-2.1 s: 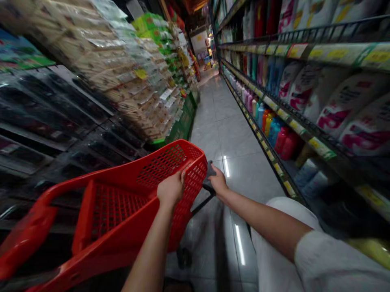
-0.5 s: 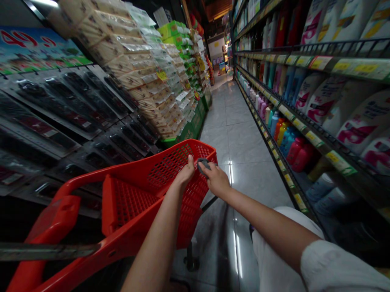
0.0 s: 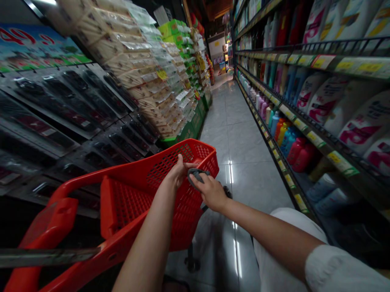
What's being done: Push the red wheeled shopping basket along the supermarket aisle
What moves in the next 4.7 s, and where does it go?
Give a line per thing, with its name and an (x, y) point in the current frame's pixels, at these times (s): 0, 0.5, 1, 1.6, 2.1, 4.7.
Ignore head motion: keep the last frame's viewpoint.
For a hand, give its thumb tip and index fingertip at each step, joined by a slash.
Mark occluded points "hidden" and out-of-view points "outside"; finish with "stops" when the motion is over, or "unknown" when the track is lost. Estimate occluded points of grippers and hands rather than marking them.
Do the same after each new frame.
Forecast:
dark grey cleaning cloth: (196, 176) (219, 157) (199, 177) (215, 157) (215, 161) hidden
left hand: (182, 155)/(203, 167) (198, 169)/(203, 167) (197, 170)/(201, 165) (199, 171)/(203, 164) (201, 171)/(203, 164) (201, 169)/(203, 164)
right hand: (204, 186)/(192, 173) (222, 161)/(217, 152) (203, 187)/(195, 174) (213, 164)/(217, 149) (211, 167)/(215, 153) unknown

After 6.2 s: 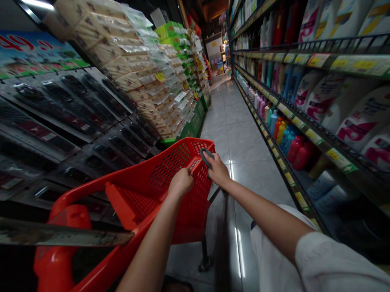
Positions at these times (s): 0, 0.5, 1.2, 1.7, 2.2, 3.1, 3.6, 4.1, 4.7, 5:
dark grey cleaning cloth: (206, 157) (210, 159) (217, 157) (205, 175) (210, 161) (203, 178) (208, 163) (213, 162) (208, 163) (212, 180)
right hand: (211, 168)/(204, 152) (215, 173)/(205, 158) (217, 161)/(216, 148) (205, 184)/(201, 169) (214, 170)/(207, 160) (207, 189)/(199, 174) (207, 174)/(207, 157) (211, 166)/(213, 152) (207, 174)/(208, 157) (209, 185)/(211, 168)

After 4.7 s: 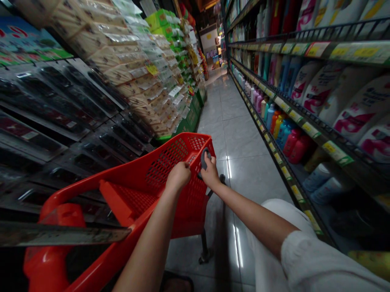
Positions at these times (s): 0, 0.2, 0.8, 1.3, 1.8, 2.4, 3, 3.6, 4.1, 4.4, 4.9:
dark grey cleaning cloth: (205, 160) (209, 177) (208, 182) (200, 196) (202, 191) (196, 179) (197, 168) (192, 204) (206, 182) (198, 190) (206, 191)
right hand: (204, 171)/(205, 153) (206, 181)/(208, 165) (206, 188)/(208, 172) (198, 210)/(197, 187) (202, 202)/(200, 181) (195, 192)/(196, 171) (198, 179)/(195, 161) (198, 222)/(185, 208) (210, 195)/(203, 178) (200, 205)/(194, 182) (208, 201)/(204, 182)

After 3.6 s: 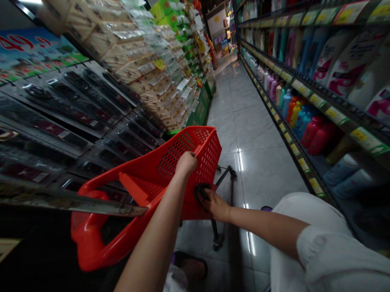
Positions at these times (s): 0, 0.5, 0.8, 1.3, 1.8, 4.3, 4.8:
dark grey cleaning cloth: (202, 194) (215, 173) (207, 181) (216, 181) (211, 201) (212, 219) (209, 212)
right hand: (208, 210)/(196, 197) (220, 185)/(212, 169) (210, 195)/(203, 173) (218, 191)/(214, 174) (215, 214)/(208, 196) (207, 204)/(205, 203) unknown

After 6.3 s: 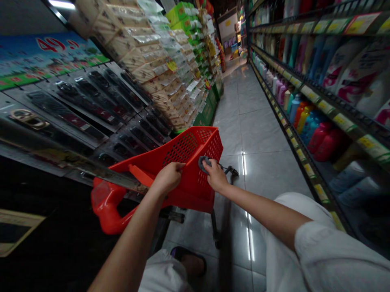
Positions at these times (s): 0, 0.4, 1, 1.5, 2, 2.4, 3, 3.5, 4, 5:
red wheeled shopping basket: (175, 174) (173, 173) (169, 177) (157, 194) (150, 202) (134, 239) (139, 239) (137, 244) (121, 259) (126, 238)
dark grey cleaning cloth: (204, 164) (199, 170) (194, 163) (183, 170) (170, 183) (170, 195) (211, 162) (187, 203) (172, 229) (190, 188)
left hand: (180, 174)/(188, 166) (179, 172)/(187, 167) (159, 214)/(175, 201) (45, 183)/(113, 175) (45, 182)/(104, 193) (10, 220)/(99, 213) (12, 237)/(89, 249) (19, 230)/(88, 245) outside/(89, 243) (28, 219)/(96, 228)
right hand: (209, 177)/(199, 165) (206, 183)/(191, 174) (203, 174)/(190, 160) (193, 183)/(178, 169) (181, 193)/(166, 181) (183, 208)/(164, 194) (221, 173)/(206, 161) (193, 215)/(179, 191) (178, 244)/(160, 224) (197, 200)/(185, 188)

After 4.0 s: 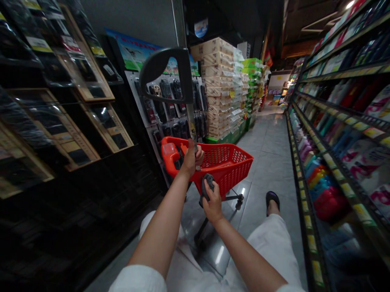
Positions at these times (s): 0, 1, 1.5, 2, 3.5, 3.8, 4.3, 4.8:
red wheeled shopping basket: (211, 169) (212, 163) (213, 161) (212, 162) (208, 164) (207, 164) (206, 163) (205, 161)
dark grey cleaning cloth: (207, 186) (223, 172) (231, 171) (225, 175) (206, 178) (206, 174) (209, 192) (205, 173)
left hand: (188, 137)/(196, 157) (191, 134)/(197, 154) (193, 134)/(199, 153) (193, 133)/(199, 153) (190, 133)/(198, 151) stops
right hand: (206, 197)/(203, 179) (224, 181)/(219, 170) (230, 178)/(229, 166) (224, 178)/(225, 168) (205, 188)/(198, 176) (205, 184)/(199, 174) (210, 199)/(202, 196) (205, 183)/(197, 179)

